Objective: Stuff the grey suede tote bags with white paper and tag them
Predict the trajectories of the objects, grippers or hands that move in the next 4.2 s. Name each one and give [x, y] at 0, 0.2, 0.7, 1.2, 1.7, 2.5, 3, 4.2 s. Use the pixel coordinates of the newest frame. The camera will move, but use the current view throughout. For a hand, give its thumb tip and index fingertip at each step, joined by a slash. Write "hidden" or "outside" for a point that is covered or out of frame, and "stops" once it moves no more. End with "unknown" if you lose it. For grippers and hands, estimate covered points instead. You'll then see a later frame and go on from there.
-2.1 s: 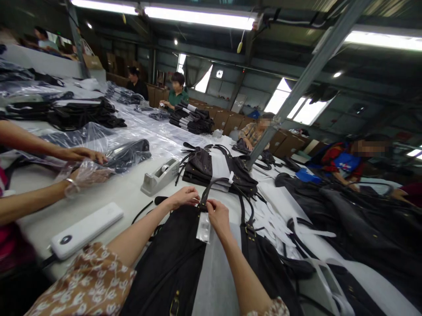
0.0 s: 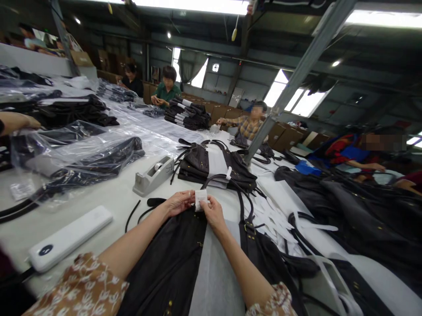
white hang tag: [201, 199] [198, 202] [178, 200] [177, 224] [175, 251] stops
dark tote bag with white paper band: [211, 272] [211, 272] [211, 272] [211, 272] [205, 297] [205, 304] [203, 306] [203, 292]
left hand: [195, 191]/[196, 194] [198, 194]/[199, 196] [179, 194]/[180, 187] unknown
right hand: [201, 201]/[199, 199] [200, 202]/[196, 202] [218, 202]/[215, 197] [235, 219]/[232, 211] [241, 235]/[244, 221] outside outside outside

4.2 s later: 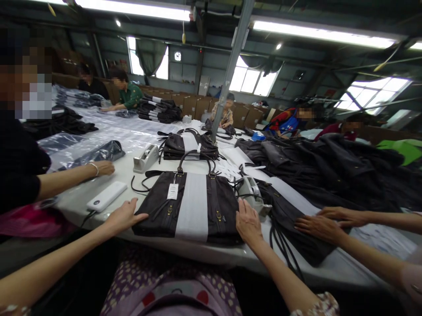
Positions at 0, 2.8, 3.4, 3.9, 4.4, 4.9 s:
white hang tag: [173, 191] [177, 177] [179, 178] [192, 177] stops
left hand: [149, 212]/[142, 201] [173, 175]/[172, 177] [176, 172]/[176, 175] [192, 171]/[192, 173] [190, 172]/[189, 174] [191, 170]/[188, 171]
right hand: [239, 211]/[239, 199] [200, 182]/[207, 180] [196, 181]/[194, 181] [195, 181]/[195, 182] [204, 185]/[208, 178] [203, 179]/[206, 173]

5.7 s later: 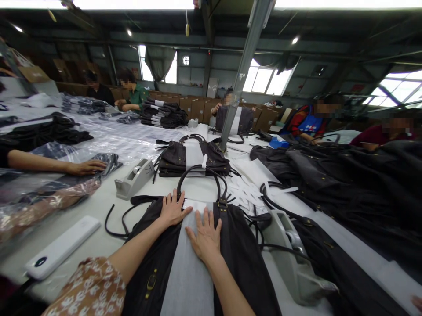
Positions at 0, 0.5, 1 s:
left hand: [190, 208]/[183, 192] [189, 208]/[181, 192] [169, 212]/[167, 192]
right hand: [188, 227]/[197, 211] [252, 268]/[240, 254] outside

